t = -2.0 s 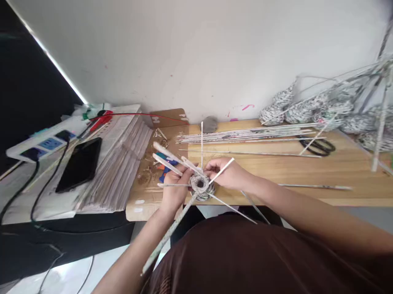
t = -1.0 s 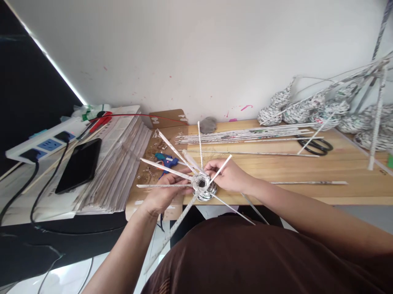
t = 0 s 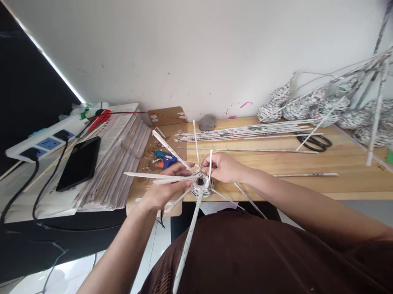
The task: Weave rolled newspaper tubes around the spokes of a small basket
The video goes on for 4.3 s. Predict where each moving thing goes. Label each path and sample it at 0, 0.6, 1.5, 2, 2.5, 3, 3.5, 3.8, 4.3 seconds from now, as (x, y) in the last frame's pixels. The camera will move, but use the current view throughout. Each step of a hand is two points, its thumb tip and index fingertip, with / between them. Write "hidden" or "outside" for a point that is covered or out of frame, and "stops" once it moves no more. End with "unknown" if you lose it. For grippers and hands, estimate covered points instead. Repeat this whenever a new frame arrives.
left hand: (196, 183)/(195, 167) (202, 177)/(198, 176) (203, 174)/(200, 172) (202, 170)/(197, 177) (208, 177)/(199, 180) (204, 175)/(197, 177) (201, 176)/(196, 176) (199, 177)/(195, 176) (197, 176)/(196, 178)
right hand: (201, 171)/(203, 175) (199, 176)/(200, 177) (208, 170)/(208, 174) (207, 174)/(206, 176) (210, 175)/(206, 177) (199, 181)/(199, 181) (206, 172)/(204, 170) (206, 160)/(209, 153) (197, 169)/(203, 172)

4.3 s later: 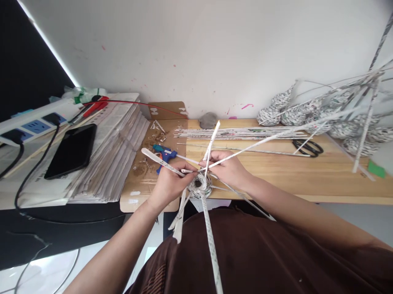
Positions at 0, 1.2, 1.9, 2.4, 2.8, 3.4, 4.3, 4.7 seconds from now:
small woven newspaper basket with spokes: (200, 185) (200, 187) (204, 189) (206, 190) (201, 186) (201, 177) (205, 181) (206, 180)
left hand: (198, 173)/(197, 174) (202, 172)/(199, 176) (206, 175)/(202, 176) (209, 178)/(206, 176) (201, 172)/(195, 173) (198, 167)/(192, 170) (203, 169)/(197, 172) (204, 169)/(199, 170)
right hand: (199, 166)/(204, 169) (204, 182)/(206, 180) (203, 170)/(207, 173) (202, 170)/(204, 174) (218, 153)/(217, 155) (224, 171)/(224, 177) (204, 168)/(202, 169) (206, 163)/(209, 164)

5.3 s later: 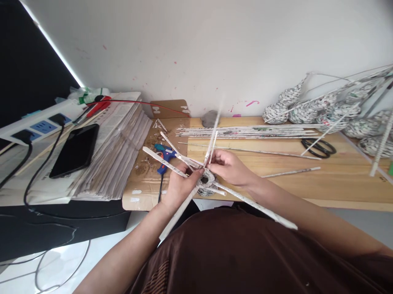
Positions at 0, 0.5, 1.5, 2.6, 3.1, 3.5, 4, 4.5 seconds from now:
right hand: (207, 168)/(206, 165) (209, 154)/(213, 153) (209, 169)/(206, 170) (211, 169)/(207, 173) (220, 176)/(212, 179) (209, 174)/(217, 177) (211, 168)/(220, 178) (211, 171)/(209, 174)

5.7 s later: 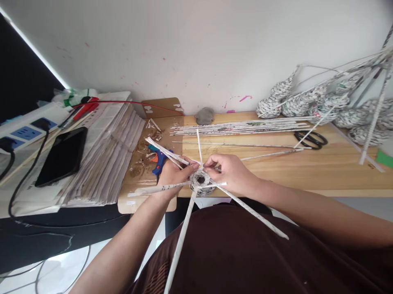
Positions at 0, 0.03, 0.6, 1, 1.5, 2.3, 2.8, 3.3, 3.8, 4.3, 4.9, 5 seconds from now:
left hand: (202, 165)/(198, 166) (202, 165)/(199, 166) (203, 168)/(201, 169) (207, 169)/(204, 173) (199, 167)/(196, 172) (203, 169)/(200, 175) (199, 166)/(196, 175) (195, 166)/(193, 174) (195, 167)/(192, 174) (191, 167)/(190, 170) (196, 167)/(194, 173) (197, 168)/(195, 173)
right hand: (207, 169)/(205, 171) (207, 169)/(206, 171) (211, 169)/(206, 164) (217, 168)/(208, 164) (226, 163)/(218, 162) (209, 168)/(209, 170) (202, 170)/(207, 169) (200, 167)/(206, 168) (198, 168)/(200, 169) (197, 175)/(189, 168) (201, 180)/(200, 175) (199, 177)/(201, 178)

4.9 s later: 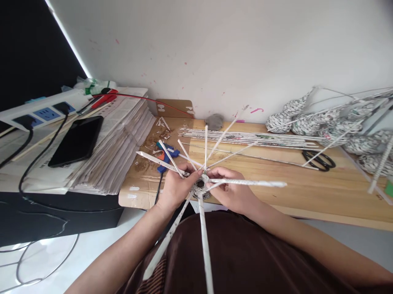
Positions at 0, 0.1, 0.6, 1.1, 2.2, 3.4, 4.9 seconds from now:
small woven newspaper basket with spokes: (200, 185) (200, 186) (201, 187) (203, 187) (204, 189) (204, 187) (208, 189)
left hand: (203, 171)/(199, 177) (204, 172)/(201, 177) (203, 173)/(202, 175) (206, 176)/(206, 176) (206, 177)/(209, 177) (204, 177)/(205, 176) (204, 181)/(207, 181)
right hand: (206, 184)/(205, 180) (205, 182)/(206, 182) (208, 176)/(207, 180) (209, 172)/(210, 171) (214, 172)/(214, 168) (218, 182)/(210, 181) (208, 174)/(207, 180)

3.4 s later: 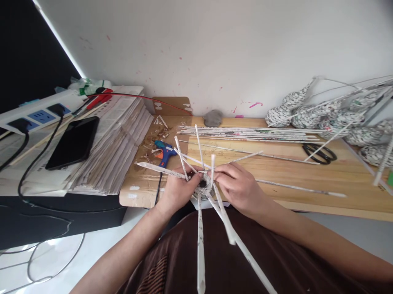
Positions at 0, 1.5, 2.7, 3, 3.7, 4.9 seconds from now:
small woven newspaper basket with spokes: (203, 185) (208, 186) (209, 187) (211, 186) (212, 187) (207, 188)
right hand: (217, 179)/(209, 178) (207, 171)/(206, 177) (203, 168)/(204, 171) (209, 165)/(207, 165) (217, 171)/(214, 172) (211, 174)/(211, 179)

